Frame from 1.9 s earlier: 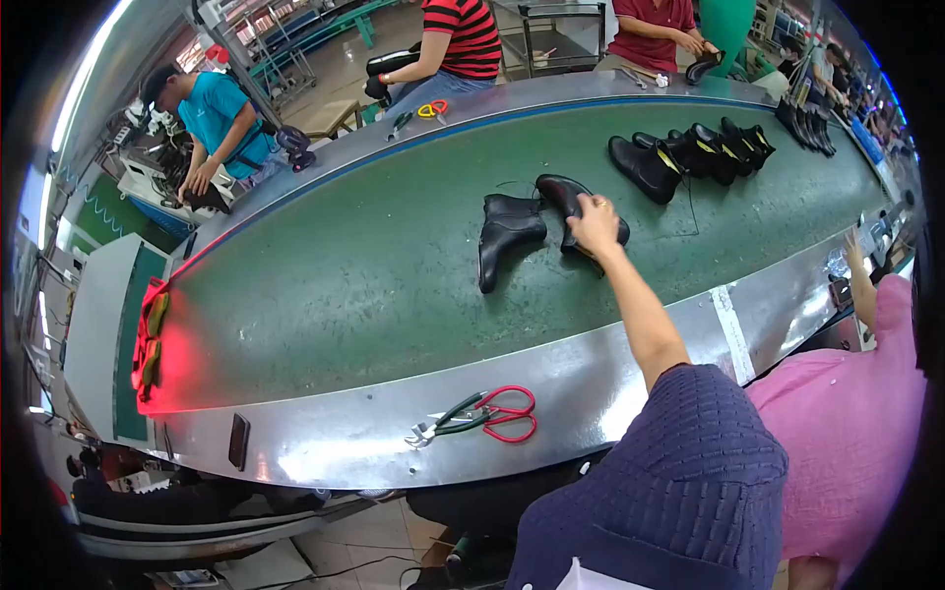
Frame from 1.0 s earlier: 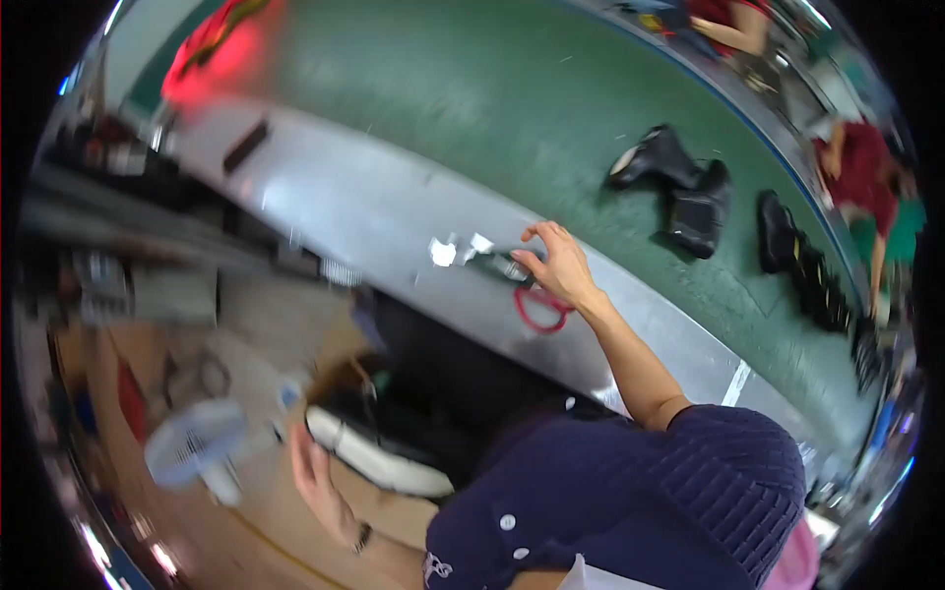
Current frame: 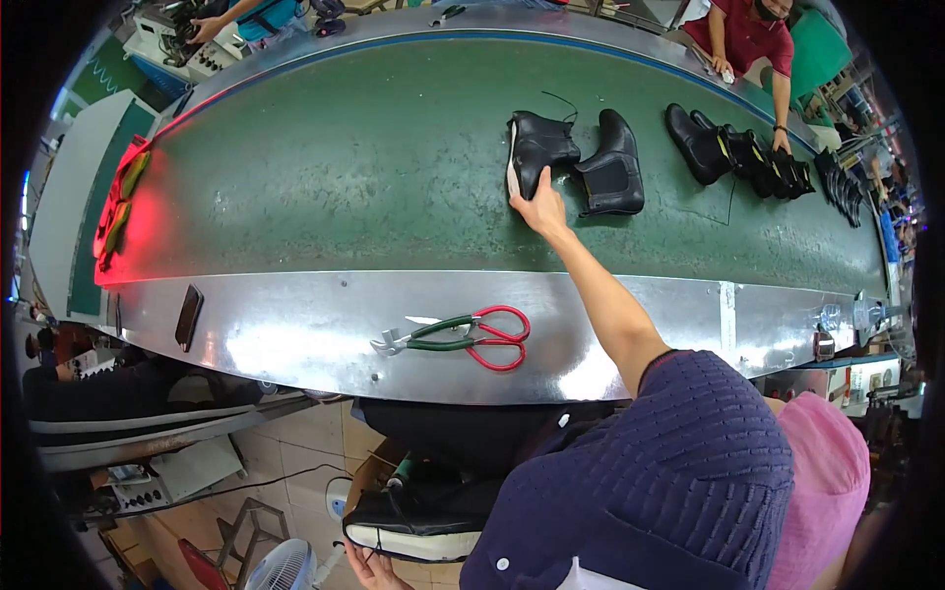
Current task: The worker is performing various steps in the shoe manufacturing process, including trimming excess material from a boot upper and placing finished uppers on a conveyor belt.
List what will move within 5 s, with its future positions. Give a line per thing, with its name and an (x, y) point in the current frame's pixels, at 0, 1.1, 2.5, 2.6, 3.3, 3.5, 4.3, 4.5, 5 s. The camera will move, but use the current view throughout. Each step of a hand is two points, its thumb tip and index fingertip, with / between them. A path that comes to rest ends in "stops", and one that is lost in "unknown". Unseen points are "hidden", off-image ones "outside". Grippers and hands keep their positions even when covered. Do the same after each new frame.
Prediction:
black boot with white insole: (416, 531) (427, 521) (425, 512) (424, 513) (423, 513) (423, 512) (419, 526) (384, 570) (384, 570)
green-handled lasting pliers: (421, 338) (386, 376) (380, 505) (382, 502) (350, 519) (337, 517) (361, 516) (341, 427) (384, 347)
red-handled scissors: (481, 335) (481, 335) (481, 335) (481, 335) (481, 335) (481, 335) (481, 335) (481, 335) (462, 339)
black ankle boot: (537, 147) (544, 165) stops
left hand: (368, 553)/(351, 543) (355, 521)/(342, 504) (357, 511)/(344, 494) (355, 513)/(343, 495) (353, 511)/(344, 491) (356, 511)/(343, 491) (415, 537)/(385, 530) (394, 587)/(364, 569) outside
right hand: (513, 201)/(554, 168) (411, 391)/(427, 386) (412, 503)/(425, 494) (412, 499)/(424, 490) (369, 515)/(376, 492) (366, 519)/(372, 501) (379, 510)/(396, 491) (373, 439)/(395, 423) (486, 319)/(472, 296)

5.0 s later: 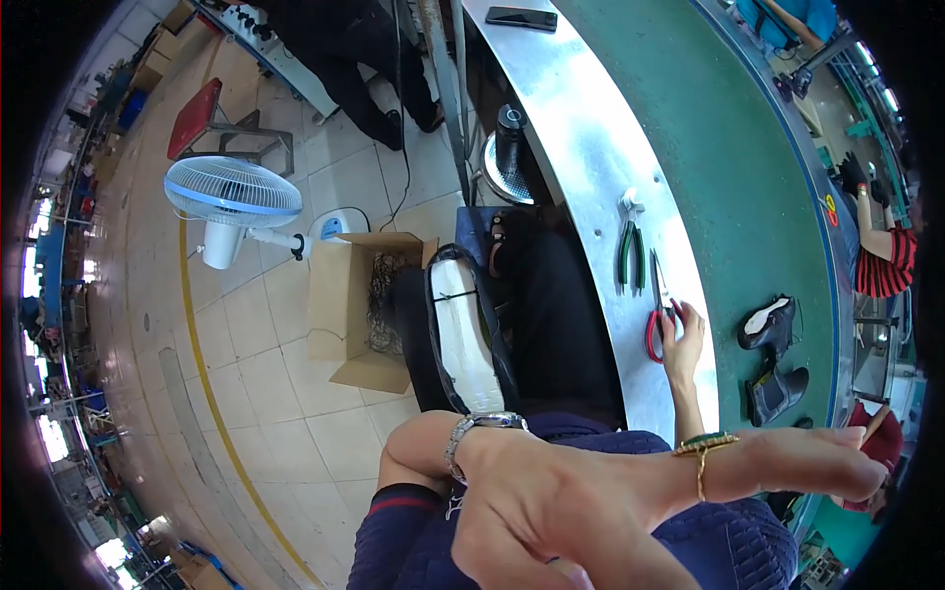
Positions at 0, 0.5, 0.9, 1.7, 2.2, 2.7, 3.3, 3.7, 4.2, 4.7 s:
black boot with white insole: (467, 333) (467, 333) (473, 337) (482, 336) (482, 336) (539, 244) (517, 241) (532, 244) (546, 249) (537, 237)
green-handled lasting pliers: (631, 240) (631, 240) (631, 240) (631, 240) (631, 240) (639, 267) (599, 263) (582, 252) (583, 255) (619, 294)
red-handled scissors: (663, 310) (631, 327) (530, 365) (672, 313) stops
thin black string: (455, 295) (455, 295) (455, 295) (350, 329) hidden hidden hidden hidden hidden hidden
left hand: (409, 529)/(722, 550) (430, 308)/(408, 274) (455, 332)/(448, 315) (367, 312)/(375, 303) (347, 309)/(313, 291) (541, 245)/(531, 205) (519, 192)/(503, 191) (534, 280)/(517, 206) (536, 282)/(530, 231) (519, 254)/(510, 211)
right hand: (663, 320)/(677, 302) (640, 370)/(620, 352) (541, 355)/(538, 403) (654, 331)/(676, 322) (623, 258)/(642, 242) (624, 257)/(628, 242) (578, 269)/(564, 226) (563, 272)/(554, 228) (577, 286)/(567, 242) (584, 302)/(606, 266)

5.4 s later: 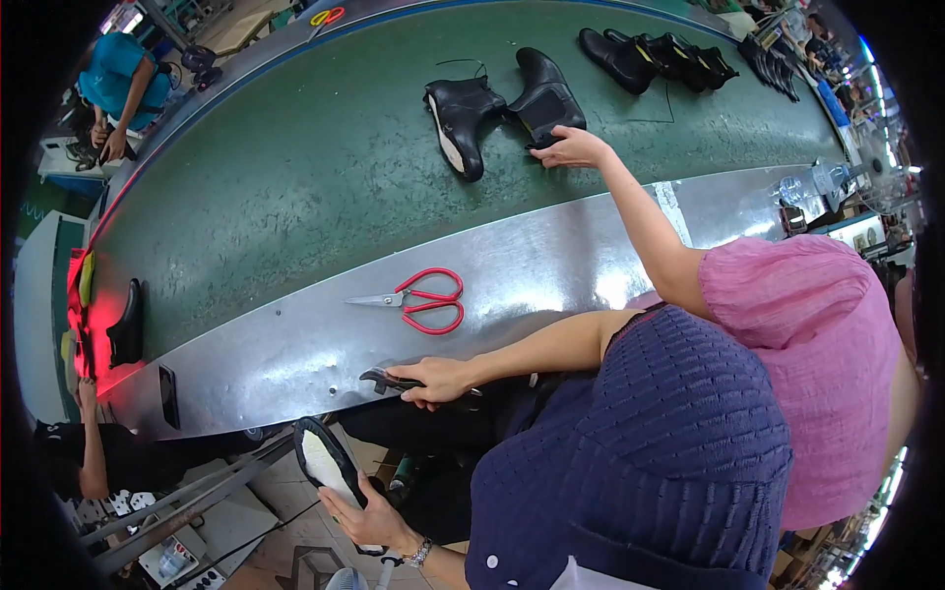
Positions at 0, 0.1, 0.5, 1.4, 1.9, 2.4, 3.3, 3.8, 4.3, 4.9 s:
black boot with white insole: (334, 475) (335, 475) (336, 485) (346, 495) (349, 501) (347, 503) (347, 502) (347, 502) (342, 504) (341, 509)
green-handled lasting pliers: (396, 382) (395, 382) (390, 390) (331, 492) (301, 502) (283, 482) (319, 514) (319, 510) (323, 538) (340, 545)
left hand: (357, 476)/(320, 489) (357, 475)/(321, 488) (362, 481)/(326, 496) (380, 460)/(325, 484) (374, 458)/(331, 478) (367, 458)/(329, 478) (362, 457)/(333, 477) (378, 481)/(334, 499) (369, 478)/(342, 494) (387, 504)/(350, 519)
right hand: (407, 398)/(386, 375) (407, 398)/(387, 377) (406, 404)/(386, 384) (377, 450)/(330, 450) (314, 457)/(279, 459) (307, 451)/(273, 441) (333, 464)/(291, 469) (340, 464)/(301, 473) (348, 489)/(303, 499) (354, 495)/(311, 508)

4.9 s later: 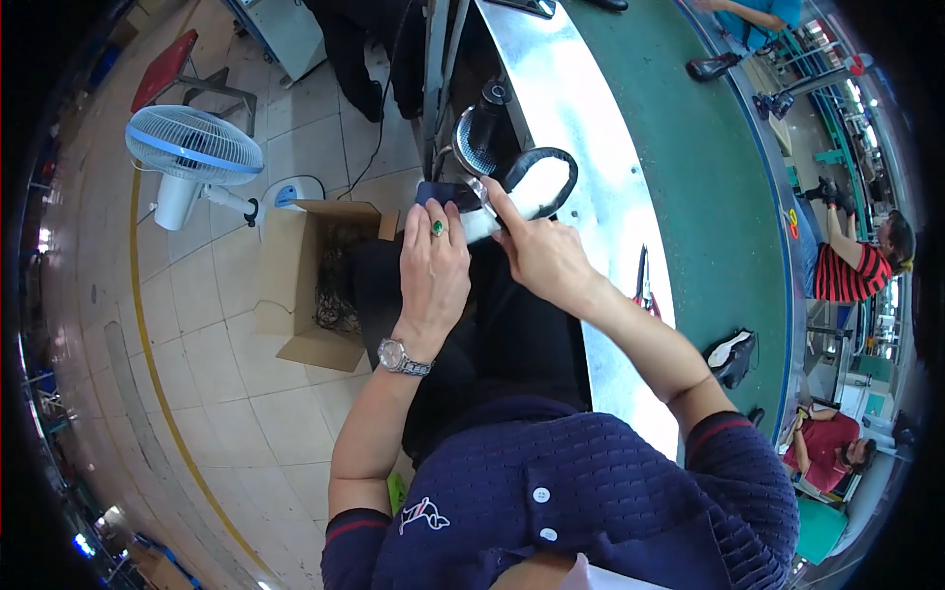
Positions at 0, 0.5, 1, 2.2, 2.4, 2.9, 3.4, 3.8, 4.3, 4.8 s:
black boot with white insole: (490, 206) (490, 208) (485, 222) (445, 308) (446, 304) (448, 307) (447, 312) (445, 311) (449, 311) (456, 306)
green-handled lasting pliers: (495, 209) (471, 194) (491, 181) (458, 330) (462, 338) (463, 320) (431, 246) (429, 279) (443, 296) (481, 357)
left hand: (455, 253)/(446, 204) (459, 261)/(409, 194) (456, 262)/(404, 177) (428, 344)/(414, 325) (404, 331)/(419, 300) (428, 301)/(420, 267) (433, 299)/(417, 259) (438, 305)/(421, 264) (452, 326)/(418, 265) (404, 326)/(447, 301)
right hand: (508, 228)/(495, 167) (484, 238)/(482, 174) (510, 212)/(497, 160) (490, 348)/(442, 316) (494, 353)/(444, 319) (496, 328)/(441, 303) (455, 262)/(405, 228) (467, 291)/(412, 262) (475, 316)/(424, 279) (519, 363)/(460, 344)

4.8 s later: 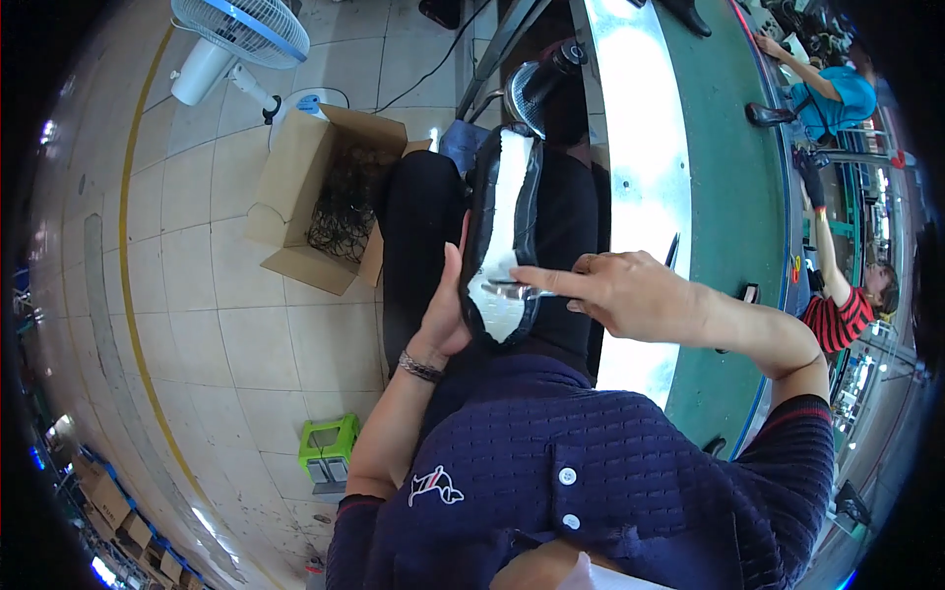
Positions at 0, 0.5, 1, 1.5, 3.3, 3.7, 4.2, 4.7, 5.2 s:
black boot with white insole: (503, 236) (509, 236) (508, 233) (506, 232) (508, 235) (507, 229) (511, 237) (535, 274) (553, 294)
green-handled lasting pliers: (534, 291) (535, 296) (503, 268) (507, 251) (504, 374) (513, 258) (624, 304) (603, 331) (596, 348)
left hand: (445, 242)/(491, 230) (485, 265)/(475, 224) (502, 287)/(477, 231) (503, 299)/(475, 233) (535, 339)/(460, 240) (529, 333)/(465, 239) (529, 265)/(497, 203) (525, 314)/(499, 206) (573, 270)/(543, 244)
right hand: (570, 306)/(518, 270) (577, 296)/(504, 294) (550, 273)/(483, 242) (541, 272)/(488, 227) (540, 349)/(482, 348) (550, 281)/(505, 225) (625, 300)/(607, 286) (594, 321)/(574, 340) (580, 348)/(611, 382)

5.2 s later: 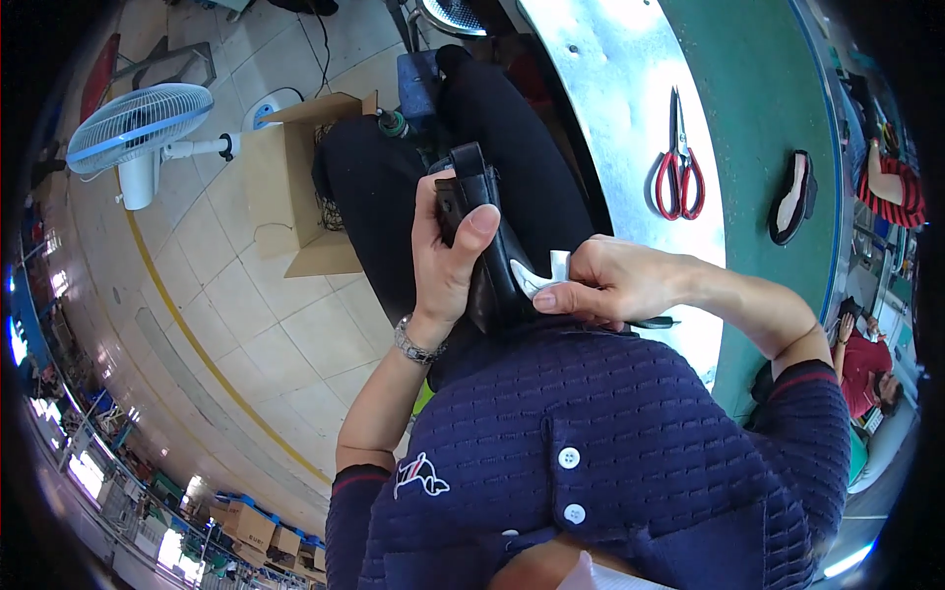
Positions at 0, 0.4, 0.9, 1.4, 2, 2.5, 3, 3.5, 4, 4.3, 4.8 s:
black boot with white insole: (484, 239) (476, 233) (455, 220) (471, 222) (469, 191) (456, 203) (471, 205) (508, 220) (492, 219) (499, 211) (490, 215)
green-handled lasting pliers: (564, 288) (559, 276) (542, 263) (554, 256) (618, 133) (631, 147) stops
left hand: (488, 207)/(462, 178) (480, 194)/(463, 180) (433, 177)/(437, 164) (458, 181)/(454, 175) (444, 136)/(447, 142) (491, 275)/(436, 209) (512, 272)/(454, 214) (511, 230)/(467, 134) (495, 203)/(468, 148) (500, 199)/(477, 151) (467, 175)/(467, 148)
right hand: (534, 299)/(605, 319) (526, 299)/(602, 303) (504, 264)/(566, 294) (508, 265)/(586, 284) (612, 143)/(616, 119) (416, 176)/(428, 144) (439, 175)/(456, 150) (501, 170)/(490, 159) (479, 175)/(491, 150) (528, 199)/(504, 135) (505, 230)/(481, 138)

